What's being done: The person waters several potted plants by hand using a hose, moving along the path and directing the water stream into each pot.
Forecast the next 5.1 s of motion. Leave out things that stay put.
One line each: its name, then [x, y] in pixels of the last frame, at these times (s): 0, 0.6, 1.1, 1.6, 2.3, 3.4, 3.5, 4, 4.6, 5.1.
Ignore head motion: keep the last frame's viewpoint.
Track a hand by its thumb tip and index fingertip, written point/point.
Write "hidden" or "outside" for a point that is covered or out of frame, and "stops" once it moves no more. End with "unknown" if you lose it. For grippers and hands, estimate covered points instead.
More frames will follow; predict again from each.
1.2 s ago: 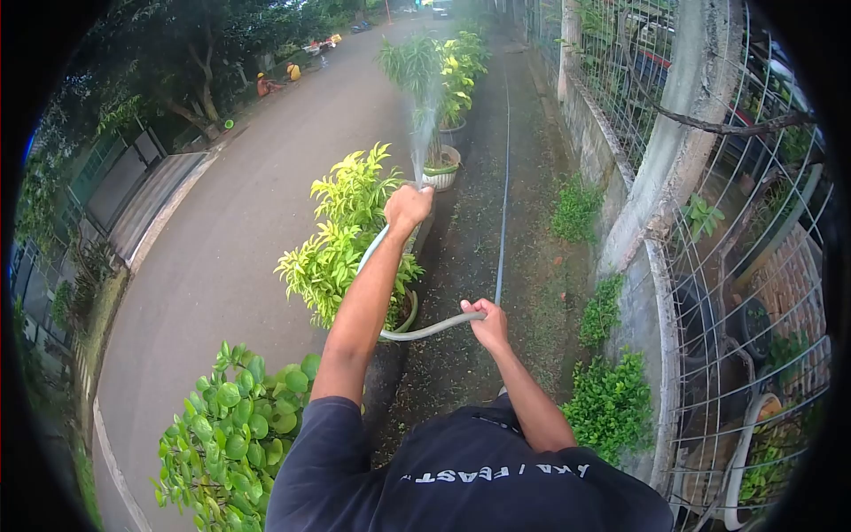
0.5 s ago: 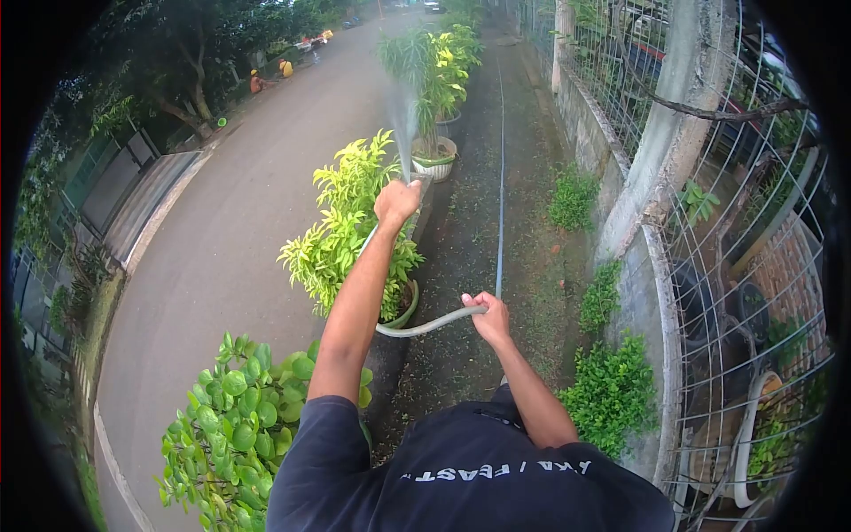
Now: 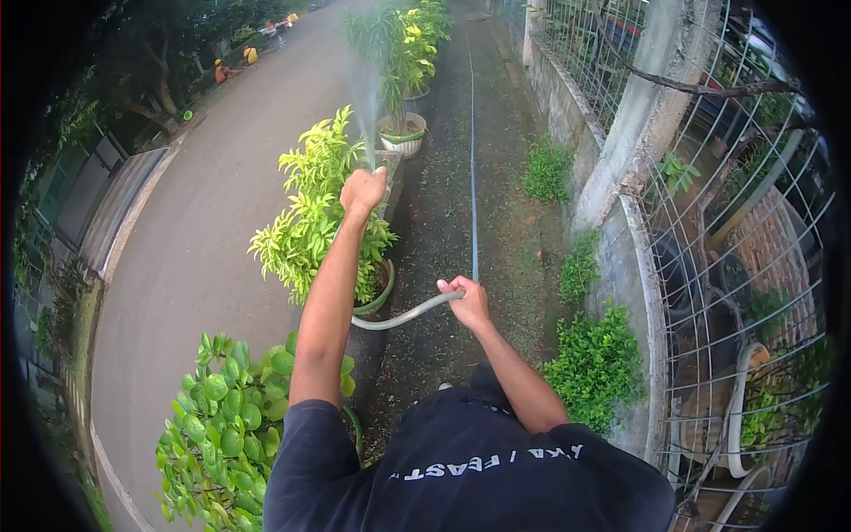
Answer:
grey garden hose: [407, 317] [426, 311] [443, 316] [464, 344] [455, 394] [406, 477] [406, 478] [394, 489] [386, 482] [384, 482]
left hand: [383, 169]/[370, 182] [412, 160]/[396, 169] [424, 153]/[406, 163] [435, 185]/[415, 196] [423, 236]/[410, 246] [405, 299]/[396, 325] [404, 301]/[397, 331] [367, 326]/[362, 341] [364, 325]/[360, 332] [358, 332]/[356, 338]
right hand: [440, 282]/[452, 296] [463, 279]/[473, 292] [483, 279]/[493, 294] [505, 301]/[513, 313] [499, 347]/[507, 358] [445, 441]/[456, 451] [445, 442]/[456, 452] [433, 457]/[444, 465] [425, 452]/[437, 458] [422, 451]/[434, 457]

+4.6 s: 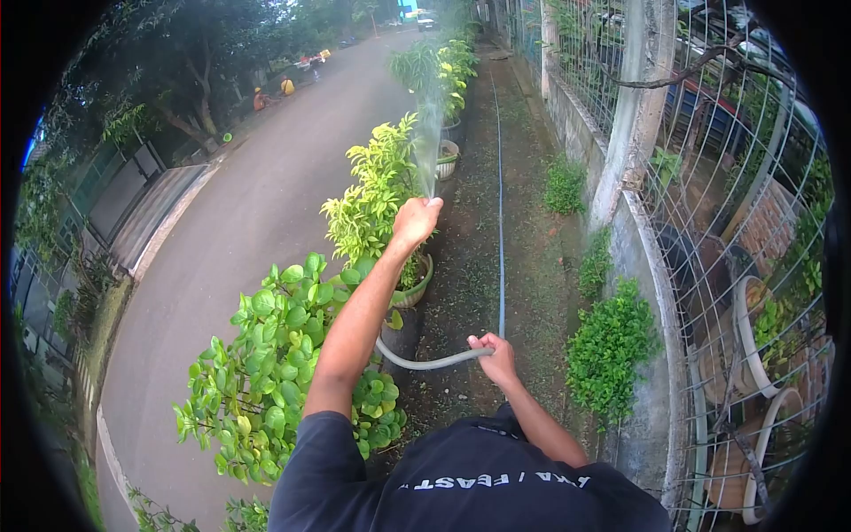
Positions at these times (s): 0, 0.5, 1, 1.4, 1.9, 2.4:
grey garden hose: [435, 364] [433, 364] [428, 364] [432, 352] [454, 340] [461, 323]
left hand: [437, 202]/[430, 218] [434, 204]/[428, 220] [425, 199]/[419, 215] [427, 178]/[415, 189] [458, 167]/[441, 178] [469, 152]/[450, 163]
right hand: [470, 338]/[479, 352] [467, 338]/[477, 352] [465, 343]/[474, 355] [466, 336]/[476, 349] [488, 323]/[497, 338] [495, 306]/[502, 322]

